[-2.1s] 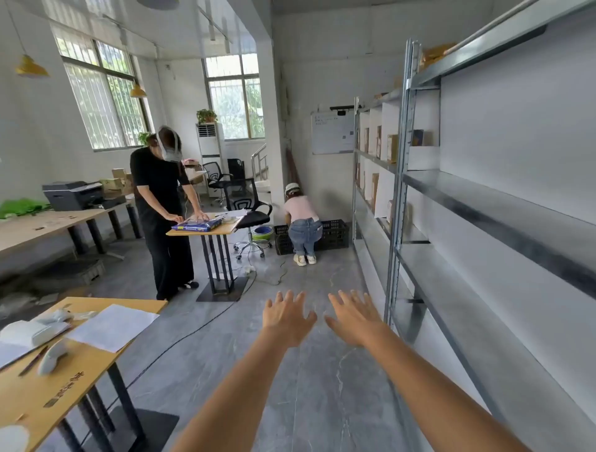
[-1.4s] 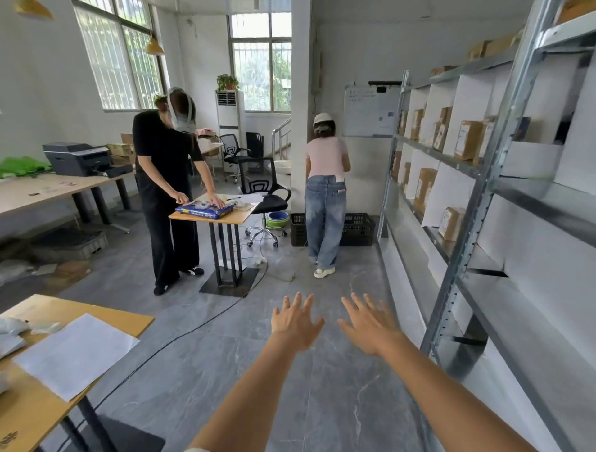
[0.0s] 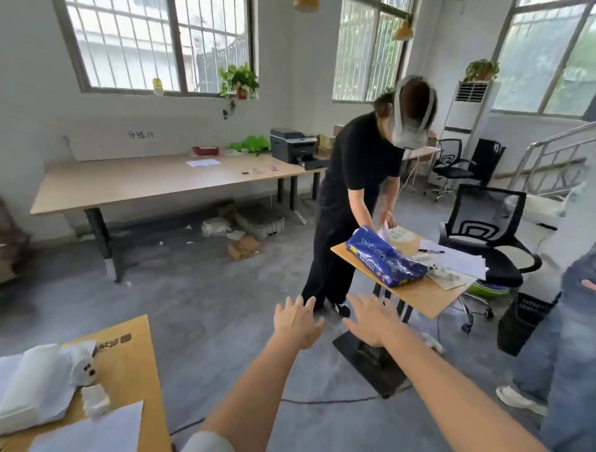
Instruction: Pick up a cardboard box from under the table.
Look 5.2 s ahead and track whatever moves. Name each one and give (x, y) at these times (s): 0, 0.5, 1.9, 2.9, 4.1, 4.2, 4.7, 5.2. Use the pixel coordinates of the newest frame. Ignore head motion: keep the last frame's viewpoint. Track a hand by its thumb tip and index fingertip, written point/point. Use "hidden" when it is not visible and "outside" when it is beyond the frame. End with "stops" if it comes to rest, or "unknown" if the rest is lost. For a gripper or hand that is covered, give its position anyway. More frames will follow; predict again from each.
narrow taped cardboard box: (237, 251) (237, 251) (237, 251) (237, 251) (237, 251) (236, 248) (240, 217) (251, 186)
left hand: (322, 316)/(313, 298) (285, 242)/(277, 234) (247, 175)/(242, 174) (230, 190)/(226, 192) (234, 247)/(232, 253) (233, 243)/(232, 247) (237, 212)/(236, 215) (247, 182)/(249, 184)
right hand: (343, 315)/(349, 291) (299, 245)/(300, 233) (255, 176)/(255, 174) (238, 189)/(237, 189) (237, 247)/(241, 247) (236, 245)/(240, 245) (242, 213)/(244, 217) (255, 180)/(254, 184)

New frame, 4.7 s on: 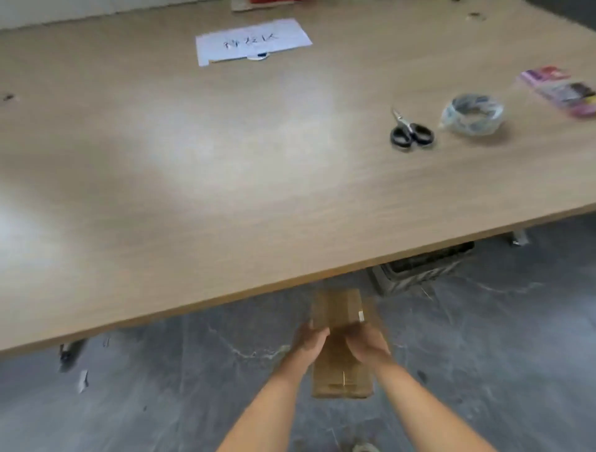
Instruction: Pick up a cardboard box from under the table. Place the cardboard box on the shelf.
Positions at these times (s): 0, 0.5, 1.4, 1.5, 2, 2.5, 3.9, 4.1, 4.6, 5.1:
narrow taped cardboard box: (340, 343) (480, 427) hidden hidden hidden hidden hidden hidden hidden hidden
left hand: (330, 331)/(325, 325) (459, 374)/(459, 363) unknown
right hand: (353, 330)/(355, 331) (562, 397)/(514, 376) unknown

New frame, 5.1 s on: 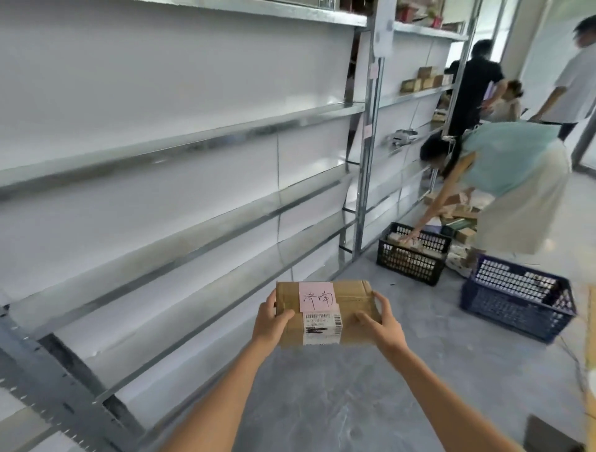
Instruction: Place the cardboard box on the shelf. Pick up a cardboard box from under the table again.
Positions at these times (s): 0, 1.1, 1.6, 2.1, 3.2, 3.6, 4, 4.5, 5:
narrow taped cardboard box: (326, 313) (392, 190) (395, 149) (363, 110) (326, 109) (324, 109) (324, 109) (324, 109) hidden
left hand: (295, 311)/(293, 291) (378, 173)/(376, 169) (381, 135)/(376, 133) (365, 98)/(356, 96) (339, 101)/(330, 98) (345, 102)/(333, 96) (353, 113)/(341, 107) (347, 146)/(332, 145) (328, 195)/(311, 200)
right hand: (356, 313)/(369, 291) (411, 179)/(421, 173) (412, 136)/(418, 134) (390, 99)/(390, 95) (355, 98)/(353, 91) (363, 100)/(361, 89) (367, 112)/(360, 103) (348, 138)/(335, 132) (321, 182)/(300, 177)

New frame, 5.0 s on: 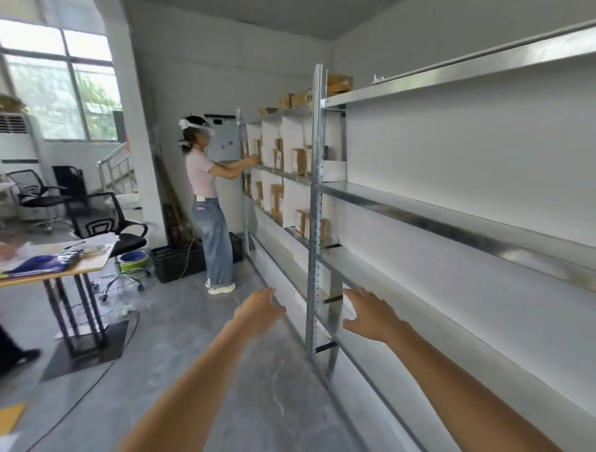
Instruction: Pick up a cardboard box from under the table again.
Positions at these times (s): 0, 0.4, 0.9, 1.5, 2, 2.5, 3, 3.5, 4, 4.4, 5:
left hand: (284, 306)/(276, 287) (201, 296)/(191, 283) (138, 255)/(129, 253) (60, 252)/(45, 251) outside outside outside outside outside outside outside
right hand: (342, 320)/(343, 290) (233, 293)/(236, 267) (166, 254)/(166, 241) (93, 245)/(90, 236) (9, 255)/(3, 248) outside outside outside outside outside outside

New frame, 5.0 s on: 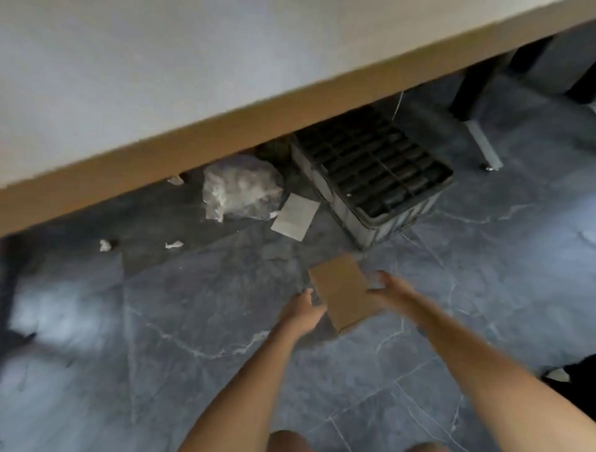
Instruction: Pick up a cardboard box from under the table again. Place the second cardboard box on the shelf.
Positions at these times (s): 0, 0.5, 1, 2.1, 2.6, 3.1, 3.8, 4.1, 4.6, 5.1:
wide brown cardboard box: (344, 292) (344, 294) (370, 292) hidden hidden hidden hidden hidden hidden hidden
left hand: (328, 303)/(311, 289) (334, 291)/(315, 285) (353, 294)/(325, 273) unknown
right hand: (364, 292)/(374, 271) (350, 289)/(361, 277) (385, 288)/(402, 278) unknown

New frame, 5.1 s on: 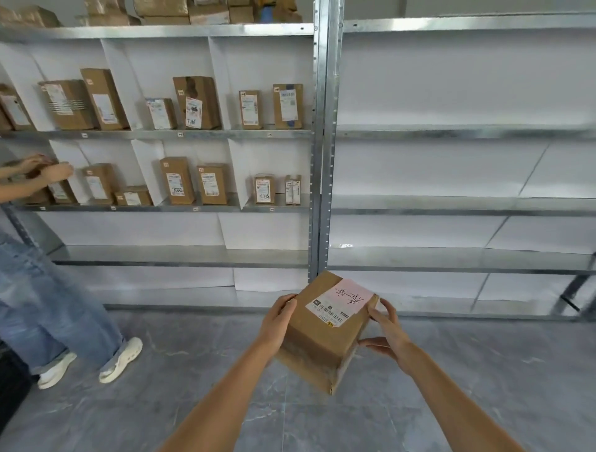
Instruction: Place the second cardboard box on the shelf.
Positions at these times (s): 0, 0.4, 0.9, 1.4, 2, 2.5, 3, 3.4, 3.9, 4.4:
wide brown cardboard box: (325, 330) (378, 272) (448, 248) (497, 226) (590, 225) outside outside outside outside outside
left hand: (295, 299)/(301, 299) (337, 242)/(341, 249) (436, 222)/(424, 226) (483, 204)/(461, 205) (574, 205)/(566, 205) outside outside outside outside outside
right hand: (368, 305)/(377, 298) (411, 253)/(416, 259) (490, 238)/(487, 247) (540, 221)/(538, 230) outside outside outside outside outside outside

